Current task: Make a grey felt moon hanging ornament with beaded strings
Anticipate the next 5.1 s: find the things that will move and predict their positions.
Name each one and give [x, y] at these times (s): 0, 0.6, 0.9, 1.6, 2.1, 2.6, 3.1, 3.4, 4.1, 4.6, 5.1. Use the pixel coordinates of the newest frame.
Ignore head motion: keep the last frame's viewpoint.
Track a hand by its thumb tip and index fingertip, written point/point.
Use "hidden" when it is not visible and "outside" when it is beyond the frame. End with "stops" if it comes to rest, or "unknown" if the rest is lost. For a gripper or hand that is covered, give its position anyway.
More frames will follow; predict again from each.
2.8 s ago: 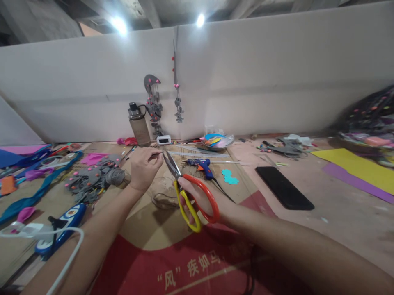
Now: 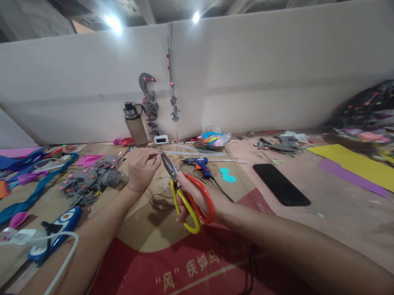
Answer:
scissors with red and yellow handles: [184, 193] [183, 193] [183, 192] [184, 194] [180, 204] [175, 213] stops
grey felt crescent moon: hidden hidden hidden hidden hidden [167, 152] [174, 156] [177, 158] [177, 173] [176, 169] [161, 173]
grey yarn string: [161, 197] [160, 198] [161, 198] [161, 198] [161, 197] [167, 187] [170, 186] [171, 185] [168, 189] stops
left hand: [158, 156]/[160, 155] [157, 155]/[159, 154] [159, 156]/[160, 155] [159, 156]/[162, 156] [152, 150]/[152, 149] [171, 143]/[169, 146] [178, 148]/[178, 153] [180, 150]/[182, 153] [179, 152]/[178, 155] [185, 156]/[184, 153] [183, 152]/[183, 155]

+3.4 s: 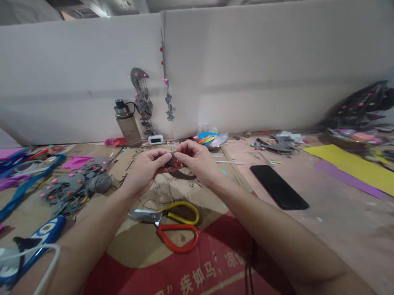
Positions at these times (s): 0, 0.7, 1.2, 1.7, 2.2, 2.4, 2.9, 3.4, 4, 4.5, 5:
grey felt crescent moon: [171, 162] [171, 180] [170, 175] [152, 180] [161, 176] [159, 186] [150, 181] [157, 172] [170, 159] [173, 164] [172, 165]
grey yarn string: [164, 193] [160, 199] [160, 199] [160, 200] [167, 192] [168, 193] [165, 198] [162, 197] [165, 195] stops
left hand: [174, 154]/[177, 157] [173, 157]/[172, 160] [179, 162]/[178, 157] [178, 156]/[177, 159] [170, 154]/[170, 151] [168, 158]/[170, 152] [172, 151]/[171, 154] [158, 143]/[165, 146] [171, 152]/[174, 154] [175, 155]/[176, 155] [174, 156]/[171, 147]

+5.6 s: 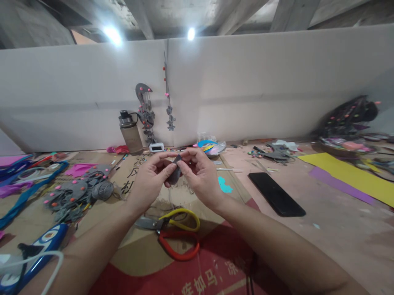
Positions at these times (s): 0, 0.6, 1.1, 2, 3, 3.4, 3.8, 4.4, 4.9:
left hand: [176, 164]/[178, 154] [176, 164]/[177, 154] [176, 164]/[178, 156] [177, 165]/[178, 158] [176, 161]/[176, 168] [175, 161]/[175, 171] [174, 162]/[175, 171] [175, 162]/[176, 170] [176, 162]/[176, 166]

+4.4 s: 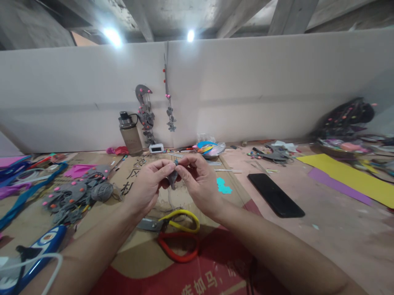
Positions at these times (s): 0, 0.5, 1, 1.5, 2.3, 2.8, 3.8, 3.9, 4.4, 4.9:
grey felt crescent moon: [172, 175] [173, 176] [174, 176] [174, 178] [173, 171] [173, 167] [174, 188] [176, 191] [166, 180] [160, 177]
grey yarn string: [169, 201] [169, 201] [169, 201] [169, 201] [168, 196] [171, 200] [172, 206] [172, 208] [169, 202] [170, 201]
left hand: [175, 164]/[176, 172] [176, 163]/[175, 167] [175, 165]/[177, 167] [173, 161]/[177, 164] [162, 152]/[165, 157] [171, 160]/[170, 155] [176, 165]/[176, 165] [177, 165]/[177, 165] [168, 160]/[165, 160] [162, 159]/[160, 158]
right hand: [177, 169]/[180, 166] [178, 167]/[178, 165] [178, 169]/[178, 169] [175, 168]/[171, 161] [174, 180]/[171, 157] [178, 175]/[170, 156] [180, 159]/[181, 162] [180, 159]/[181, 162] [194, 161]/[198, 167] [196, 177]/[200, 175]

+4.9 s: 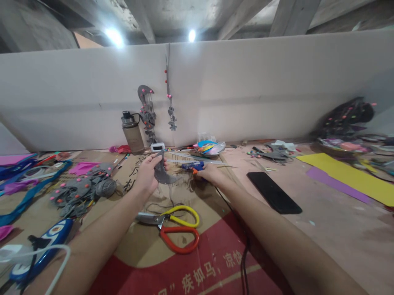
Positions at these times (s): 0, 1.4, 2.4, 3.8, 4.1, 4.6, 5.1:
blue hot glue gun: [195, 167] [187, 156] [188, 155] stops
right hand: [197, 175]/[200, 172] [189, 165]/[190, 162] [190, 165]/[191, 161] [190, 165]/[189, 164] stops

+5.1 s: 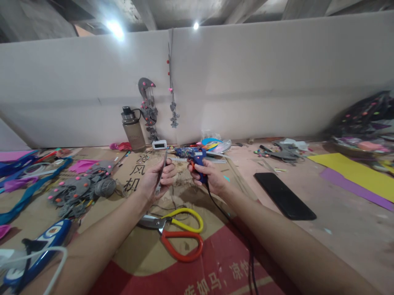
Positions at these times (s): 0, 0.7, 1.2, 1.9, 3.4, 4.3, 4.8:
grey felt crescent moon: [160, 175] [158, 175] [155, 161] [163, 162] [157, 159] [183, 171] [183, 179]
blue hot glue gun: [196, 157] [197, 156] [200, 154] [198, 155] [197, 156] [202, 166] [205, 171]
left hand: [167, 160]/[168, 162] [165, 158]/[164, 163] [163, 159]/[157, 156] [170, 165]/[164, 157] [168, 162]/[158, 156] [187, 179]/[182, 167] [173, 170]/[175, 170]
right hand: [195, 166]/[194, 165] [196, 165]/[195, 164] [196, 161]/[197, 157] [194, 164]/[194, 159] [194, 165]/[194, 162] [183, 173]/[187, 178] [194, 175]/[197, 182]

